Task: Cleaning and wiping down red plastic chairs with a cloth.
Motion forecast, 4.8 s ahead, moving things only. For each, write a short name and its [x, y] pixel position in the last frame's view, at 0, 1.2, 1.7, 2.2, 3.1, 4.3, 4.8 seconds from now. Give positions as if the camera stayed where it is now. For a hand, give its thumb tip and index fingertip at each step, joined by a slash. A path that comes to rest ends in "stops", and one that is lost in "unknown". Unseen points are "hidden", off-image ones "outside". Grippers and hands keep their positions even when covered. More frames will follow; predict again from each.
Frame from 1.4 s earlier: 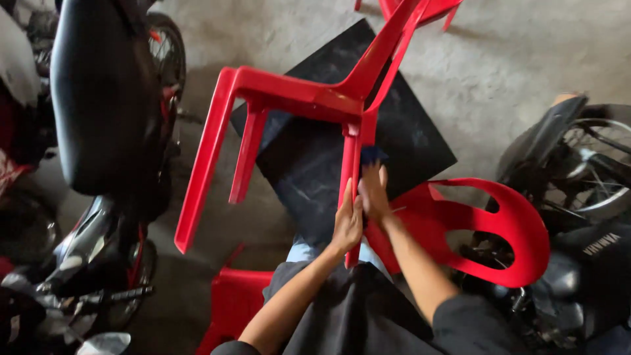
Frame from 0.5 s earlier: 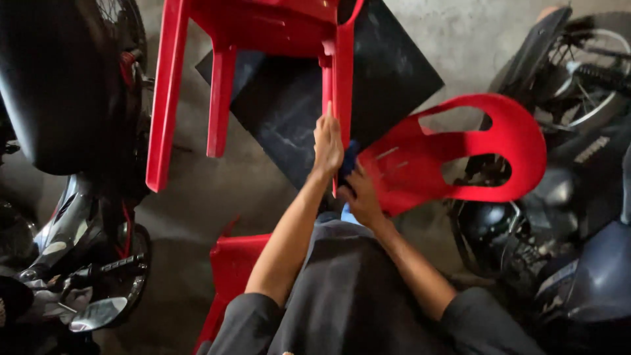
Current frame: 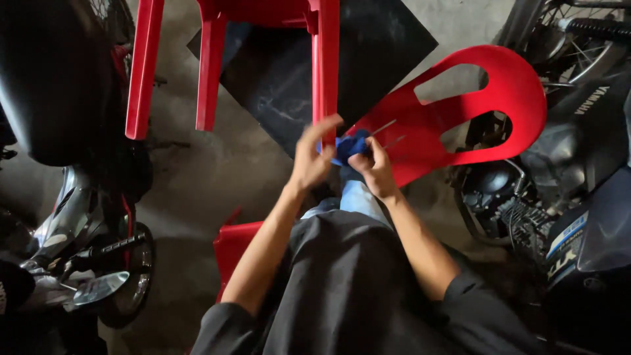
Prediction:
red plastic chair: [271, 12] [270, 12] [272, 14] [277, 16] [276, 23] [261, 46] [258, 42]
blue cloth: [348, 147] [327, 118] [332, 127] [330, 137] [323, 131] [308, 72] [294, 25]
left hand: [327, 147]/[334, 118] [336, 137]/[324, 133] [332, 153]/[321, 138] [326, 159]/[325, 159] [302, 136]/[309, 128] [331, 125]/[305, 111] [333, 125]/[300, 107]
right hand: [357, 155]/[357, 147] [340, 146]/[339, 144] [338, 142]/[338, 138] [338, 144]/[338, 137] [315, 150]/[331, 119] [309, 75]/[315, 53] [299, 58]/[299, 19]

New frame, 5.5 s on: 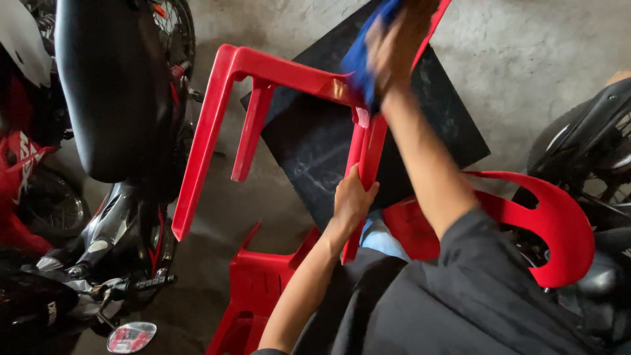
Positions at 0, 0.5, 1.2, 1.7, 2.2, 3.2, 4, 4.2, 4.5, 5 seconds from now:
red plastic chair: [323, 85] [334, 90] [315, 148] [340, 131] [360, 131] [346, 143] [352, 143] [352, 143] [355, 144] [363, 142]
blue cloth: [365, 54] [440, 31] [416, 143] [409, 211] [406, 217] [424, 147] [382, 249] [357, 225] [343, 263] [367, 179]
left hand: [377, 184]/[357, 163] [347, 190]/[332, 176] [241, 210]/[232, 173] [309, 197]/[299, 178] [331, 241]/[311, 219] [320, 213]/[314, 222] [323, 191]/[320, 200] [327, 196]/[327, 200] [316, 187]/[322, 197] [330, 212]/[337, 211]
right hand: [382, 21]/outside [409, 29]/[408, 16] [395, 160]/[422, 129] [435, 192]/[432, 206] [431, 205]/[424, 210] [427, 154]/[454, 112] [394, 287]/[397, 256] [353, 247]/[376, 215] [335, 288]/[341, 254] [333, 212]/[351, 181]

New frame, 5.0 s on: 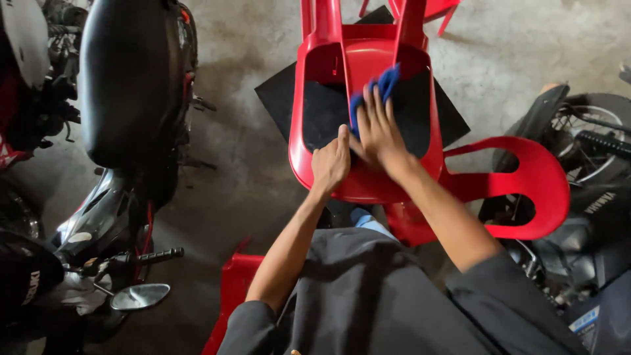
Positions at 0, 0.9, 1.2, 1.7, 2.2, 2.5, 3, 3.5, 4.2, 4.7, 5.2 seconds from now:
red plastic chair: [367, 69] [350, 103] [350, 104] [348, 105] [342, 98] [341, 98] [346, 102] [349, 105] [345, 75] [363, 72] [367, 67]
blue cloth: [375, 94] [335, 68] [331, 71] [322, 79] [328, 72] [321, 71] [325, 72] [339, 72] [333, 82] [344, 166] [387, 150]
left hand: [344, 134]/[345, 146] [335, 151]/[331, 153] [345, 153]/[339, 154] [346, 157]/[337, 156] [347, 160]/[334, 154] [349, 162]/[334, 153] [353, 157]/[336, 148] [347, 150]/[336, 136] [321, 118]/[319, 126] [341, 98]/[346, 110] [352, 93]/[353, 104]
right hand: [347, 133]/[361, 99] [324, 67]/[353, 46] [324, 73]/[333, 52] [318, 73]/[328, 58] [316, 83]/[343, 48] [311, 63]/[338, 31] [324, 63]/[344, 36] [334, 67]/[360, 39] [338, 106]/[338, 77] [361, 188]/[333, 172] [408, 178]/[379, 159]

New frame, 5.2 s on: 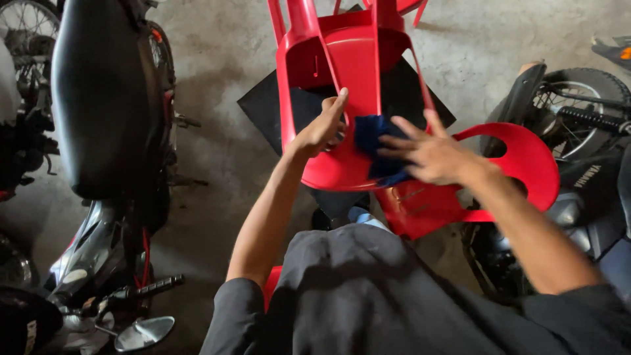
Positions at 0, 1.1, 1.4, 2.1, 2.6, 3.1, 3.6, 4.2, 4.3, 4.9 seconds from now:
red plastic chair: [352, 64] [345, 72] [340, 68] [341, 62] [344, 74] [345, 78] [348, 80] [349, 73] [346, 76] [337, 88]
blue cloth: [381, 146] [381, 156] [339, 137] [361, 129] [357, 129] [283, 127] [289, 155] [279, 89] [285, 86] [251, 89]
left hand: [340, 92]/[341, 102] [333, 114]/[329, 110] [333, 124]/[328, 114] [346, 129]/[341, 110] [368, 176]/[370, 138] [292, 139]/[272, 125] [321, 166]/[296, 143] [275, 82]/[282, 101] [284, 78]/[282, 97] [301, 87]/[290, 55]
right hand: [404, 172]/[374, 156] [387, 178]/[381, 141] [337, 167]/[332, 128] [369, 132]/[366, 101] [384, 118]/[378, 112] [376, 125]/[376, 124] [378, 118]/[387, 133] [357, 168]/[372, 157] [354, 178]/[372, 163] [355, 190]/[364, 176]

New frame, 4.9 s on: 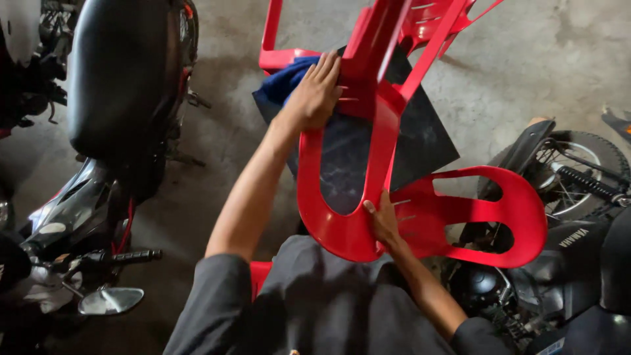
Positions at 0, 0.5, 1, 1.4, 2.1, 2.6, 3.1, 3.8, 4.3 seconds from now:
red plastic chair: [370, 99] [376, 111] [357, 132] [348, 151] [353, 135] [362, 121] [361, 127] [315, 123] [292, 58]
blue cloth: [289, 81] [317, 66] [325, 77] [323, 106] [358, 126] [453, 147] [382, 158] [453, 122] [380, 156]
left hand: [337, 90]/[333, 57] [365, 84]/[358, 46] [369, 93]/[365, 70] [386, 126]/[375, 127] [401, 138]/[398, 139] [379, 173]/[376, 150] [365, 174]/[349, 154] [298, 148]/[283, 123] [306, 3]/outside
right hand: [365, 200]/[374, 189] [341, 212]/[353, 198] [310, 223]/[309, 214] [316, 225]/[331, 224] [394, 160]/[389, 154] [501, 152]/[483, 138] [398, 159]/[398, 147] [457, 122]/[465, 120] [391, 152]/[400, 148]

